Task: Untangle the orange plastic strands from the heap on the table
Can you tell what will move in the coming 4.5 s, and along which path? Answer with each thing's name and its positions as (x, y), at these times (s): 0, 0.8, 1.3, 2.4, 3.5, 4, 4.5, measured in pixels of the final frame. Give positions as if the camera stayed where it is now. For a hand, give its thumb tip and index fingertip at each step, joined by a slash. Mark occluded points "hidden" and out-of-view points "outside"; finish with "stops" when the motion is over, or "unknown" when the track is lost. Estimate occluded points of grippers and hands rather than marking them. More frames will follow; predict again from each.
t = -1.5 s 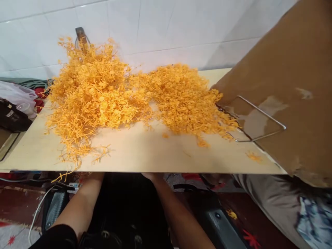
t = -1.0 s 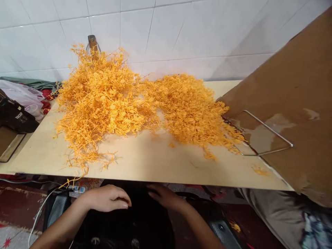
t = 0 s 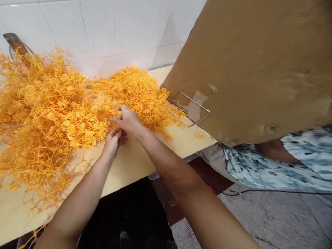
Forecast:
small orange plastic sprig: hidden (118, 127) (121, 130) (123, 133) (121, 130) (120, 136) hidden
left hand: (123, 131)/(122, 131) (115, 119)/(122, 121) (119, 124)/(121, 124) (119, 123)/(122, 124) (121, 123)/(122, 121) (119, 123)/(120, 126) (123, 123)/(122, 126)
right hand: (111, 118)/(117, 113) (119, 128)/(120, 132) (123, 130)/(126, 134) (123, 136)/(124, 141) (121, 131)/(122, 133) (120, 138)/(125, 142) unknown

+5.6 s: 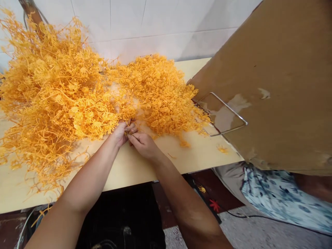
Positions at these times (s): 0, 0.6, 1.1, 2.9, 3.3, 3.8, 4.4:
small orange plastic sprig: (127, 132) (137, 131) (140, 122) (145, 128) (121, 157) (192, 108) hidden
left hand: (133, 122)/(132, 121) (133, 119)/(135, 119) (138, 121)/(136, 121) (144, 124)/(144, 120) (135, 117)/(131, 120) (145, 132)/(144, 130) (142, 133)/(143, 134)
right hand: (129, 136)/(133, 146) (140, 137)/(138, 137) (150, 121)/(142, 129) unknown

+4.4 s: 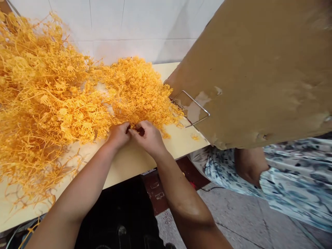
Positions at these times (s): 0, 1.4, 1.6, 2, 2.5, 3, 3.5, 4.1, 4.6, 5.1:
small orange plastic sprig: (132, 129) (130, 122) (130, 125) (111, 150) (128, 137) (127, 136) (154, 105) hidden hidden hidden
left hand: (130, 131)/(132, 132) (134, 120)/(127, 121) unknown
right hand: (130, 130)/(137, 132) (128, 125)/(128, 130) (128, 128)/(130, 137) (114, 148)/(118, 154) (125, 137)/(126, 142) (123, 138)/(123, 138) (153, 101)/(153, 114) (142, 103)/(141, 102) (124, 107)/(127, 108) (132, 117)/(136, 117)

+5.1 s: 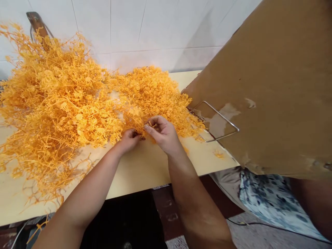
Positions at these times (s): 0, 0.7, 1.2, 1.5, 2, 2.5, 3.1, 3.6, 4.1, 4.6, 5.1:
small orange plastic sprig: (149, 127) (145, 133) (141, 134) (129, 142) (140, 135) (142, 135) (146, 135) (160, 148) (183, 105) hidden hidden
small orange plastic sprig: hidden hidden hidden hidden hidden hidden hidden hidden hidden (146, 129) (149, 174)
left hand: (145, 137)/(144, 135) (141, 129)/(142, 129) (141, 125)/(138, 128) (136, 126)/(135, 128) (141, 128)/(141, 127) (141, 128)/(138, 127) (149, 132)/(145, 137) (145, 137)/(145, 139) (147, 139)/(141, 143) (146, 133)/(143, 141) (141, 129)/(138, 136)
right hand: (145, 126)/(149, 126) (149, 126)/(152, 129) (145, 138)/(142, 137) (136, 147)/(132, 147) (143, 139)/(141, 138) (142, 143)/(145, 141) (147, 130)/(154, 140) (159, 153)/(168, 167) (174, 106)/(179, 103) (144, 125)/(148, 131) (148, 173)/(157, 185)

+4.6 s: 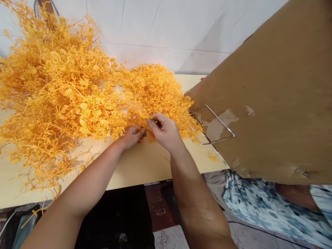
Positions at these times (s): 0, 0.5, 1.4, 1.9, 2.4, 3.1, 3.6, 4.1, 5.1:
small orange plastic sprig: (149, 124) (150, 168) hidden hidden hidden hidden hidden hidden hidden
small orange plastic sprig: hidden hidden (152, 118) (299, 147) hidden hidden hidden hidden hidden
left hand: (147, 129)/(143, 137) (142, 125)/(139, 132) (145, 129)/(141, 136) unknown
right hand: (147, 121)/(151, 127) (150, 167)/(158, 179) (148, 115)/(154, 123) (264, 134)/(232, 145) unknown

